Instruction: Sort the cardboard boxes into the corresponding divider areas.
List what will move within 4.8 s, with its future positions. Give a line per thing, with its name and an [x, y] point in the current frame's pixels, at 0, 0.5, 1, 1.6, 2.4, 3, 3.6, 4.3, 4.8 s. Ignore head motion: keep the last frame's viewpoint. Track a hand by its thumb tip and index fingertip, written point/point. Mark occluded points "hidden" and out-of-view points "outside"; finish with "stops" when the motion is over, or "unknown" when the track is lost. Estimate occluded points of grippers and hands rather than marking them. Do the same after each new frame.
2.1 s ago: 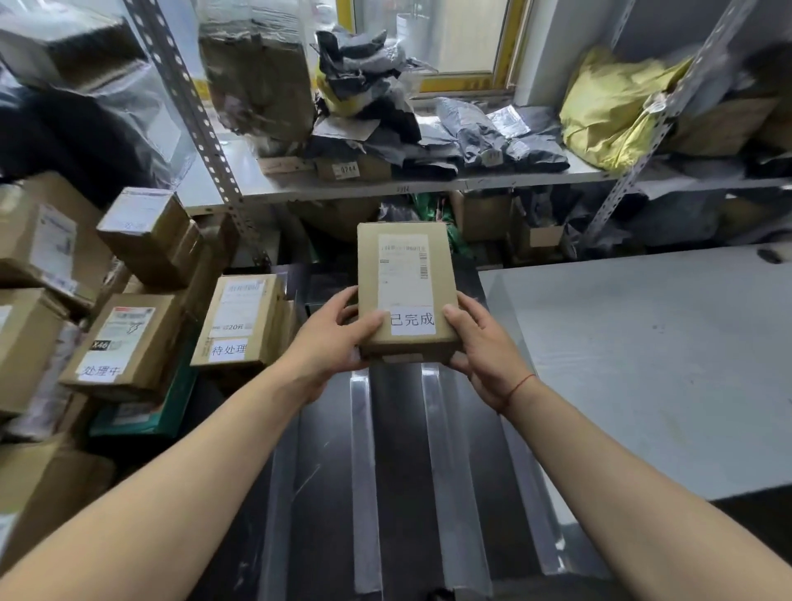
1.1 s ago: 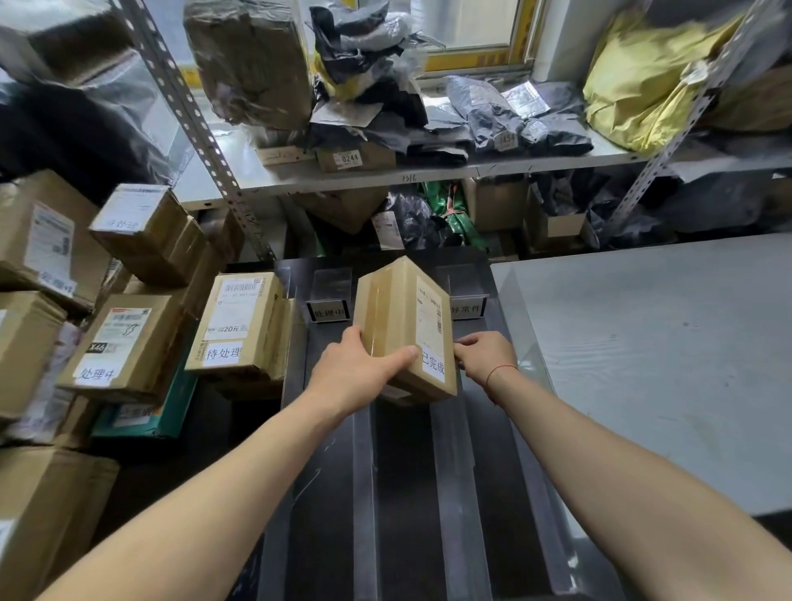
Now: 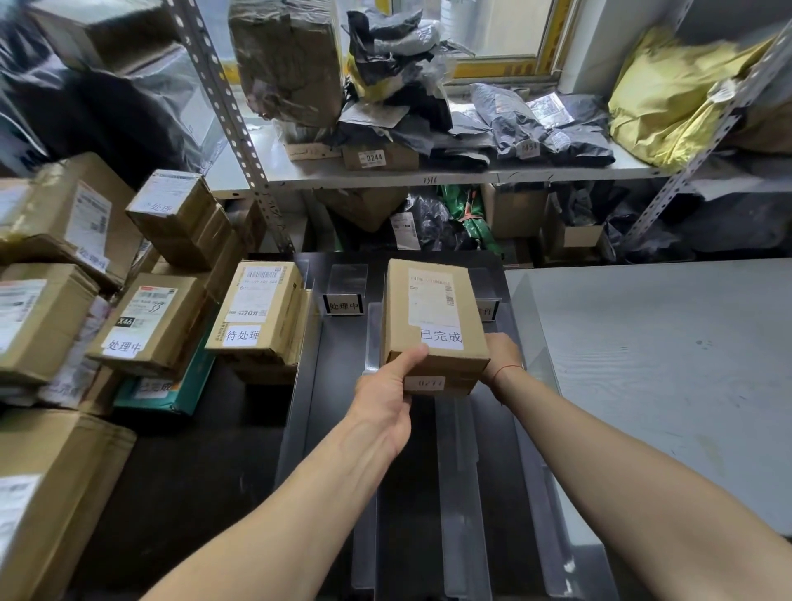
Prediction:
cardboard box labeled 已完成: [433, 325] [421, 335] [417, 330] [419, 349] [419, 342] stops
left hand: [433, 351]/[407, 352] [414, 363]/[399, 367] [409, 364]/[396, 368] [406, 368]/[406, 378] [408, 368]/[408, 368] [346, 352]/[355, 356] [36, 414]/[38, 399] outside outside
right hand: [474, 343]/[468, 357] [461, 345]/[460, 348] [460, 345]/[460, 349] [458, 344]/[458, 349] [461, 344]/[459, 346] [439, 324]/[448, 316] [176, 397]/[190, 381] outside outside/[12, 329]

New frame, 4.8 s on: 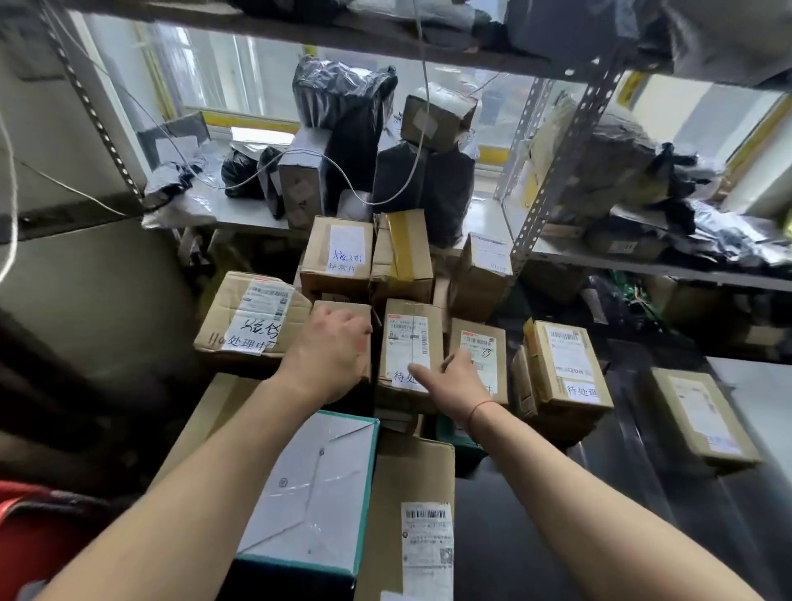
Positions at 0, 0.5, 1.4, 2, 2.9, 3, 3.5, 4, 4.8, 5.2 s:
small box with red print labeled 处理中: [342, 325] [341, 335] [372, 283] [412, 293] [422, 338] [435, 343] [620, 408] [709, 417] [716, 397] [688, 398]
left hand: [366, 343]/[369, 321] [326, 391]/[342, 314] [317, 270]/[367, 303] [420, 346]/[361, 273] [415, 353]/[390, 299] [425, 357]/[406, 307] [634, 425]/[611, 379] [737, 438]/[695, 397] [743, 430]/[712, 425] [709, 425]/[689, 426]
right hand: [411, 365]/[442, 361] [352, 396]/[340, 292] [387, 337]/[410, 246] [410, 297]/[413, 290] [436, 320]/[453, 308] [453, 330]/[466, 315] [676, 439]/[649, 389] [757, 436]/[733, 397] [757, 403]/[733, 408] [709, 443]/[706, 449]

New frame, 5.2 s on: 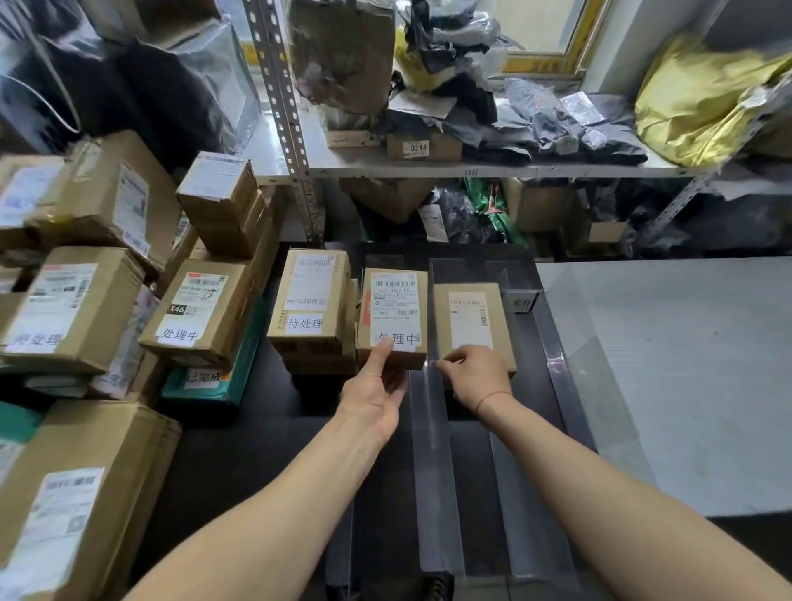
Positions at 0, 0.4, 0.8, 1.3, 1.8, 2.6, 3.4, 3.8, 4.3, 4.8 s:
small box with red print labeled 处理中: [394, 317] [398, 326] [394, 335] [391, 321] [391, 317] stops
left hand: [398, 345]/[394, 347] [402, 349]/[398, 354] [394, 348]/[389, 356] [388, 336]/[388, 339] [393, 339]/[389, 340] [187, 381]/[185, 386] outside outside outside outside
right hand: [439, 361]/[443, 367] [434, 366]/[445, 372] [433, 367]/[445, 371] [433, 366]/[445, 372] [433, 366]/[443, 374] [277, 358]/[277, 356] [8, 344]/[8, 345] outside outside outside

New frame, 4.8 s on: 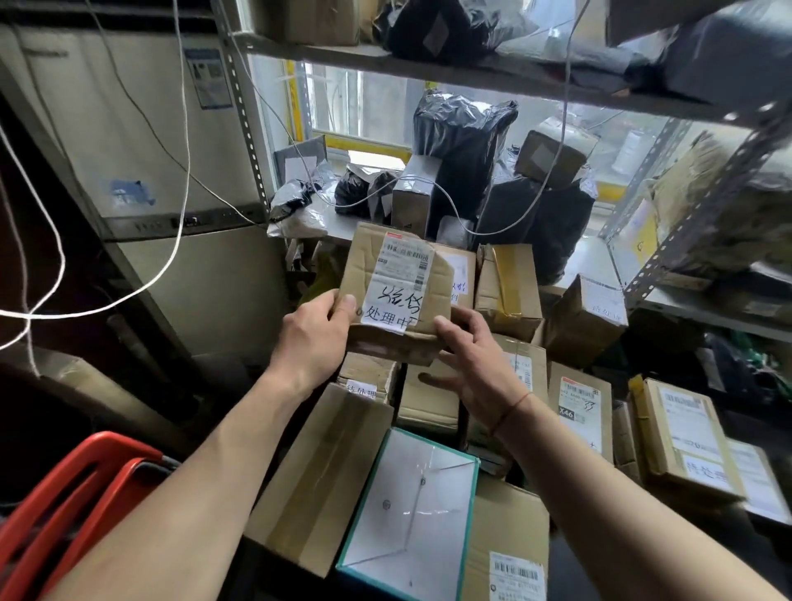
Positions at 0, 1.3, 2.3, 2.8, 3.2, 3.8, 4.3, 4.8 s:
dented box with black handwriting labeled 处理中: [396, 292] [706, 442] outside outside outside outside outside outside
left hand: [348, 293]/[354, 316] [745, 506]/[680, 456] outside outside outside outside outside outside
right hand: [434, 323]/[438, 310] outside outside outside outside outside outside outside

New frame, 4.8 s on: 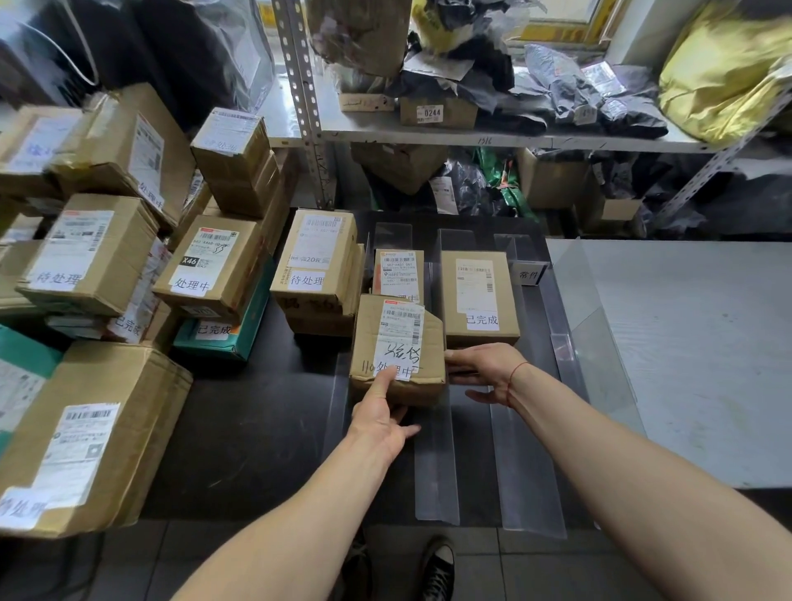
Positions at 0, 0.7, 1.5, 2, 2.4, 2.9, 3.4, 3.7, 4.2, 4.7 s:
box with blue handwriting labeled 异常件: [35, 149] [35, 149] [35, 149] [35, 149] [35, 149] [25, 147] [69, 155] [51, 157] outside [15, 164]
left hand: [403, 365]/[385, 376] [398, 371]/[387, 374] [288, 329]/[290, 344] [35, 315]/[52, 313] outside outside outside/[11, 177] outside outside outside
right hand: [442, 356]/[444, 361] [440, 351]/[442, 358] [377, 319]/[377, 327] [147, 313]/[148, 314] [29, 245]/[22, 251] outside [9, 183]/[24, 165] outside outside outside

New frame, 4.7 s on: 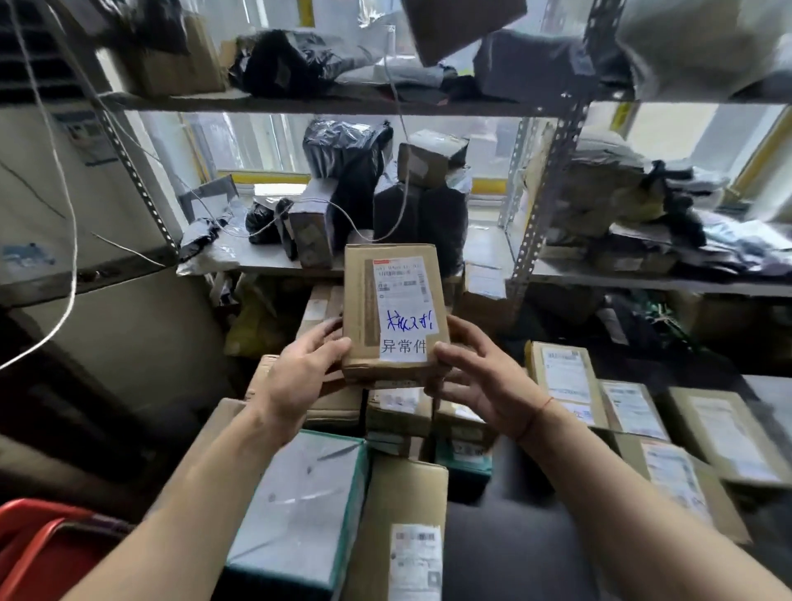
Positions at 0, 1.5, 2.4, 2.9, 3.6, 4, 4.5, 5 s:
box with blue handwriting labeled 异常件: [395, 311] outside outside outside outside outside outside outside
left hand: [344, 341]/[354, 323] outside outside outside outside outside outside outside
right hand: [435, 351]/[438, 320] outside outside outside outside outside outside outside

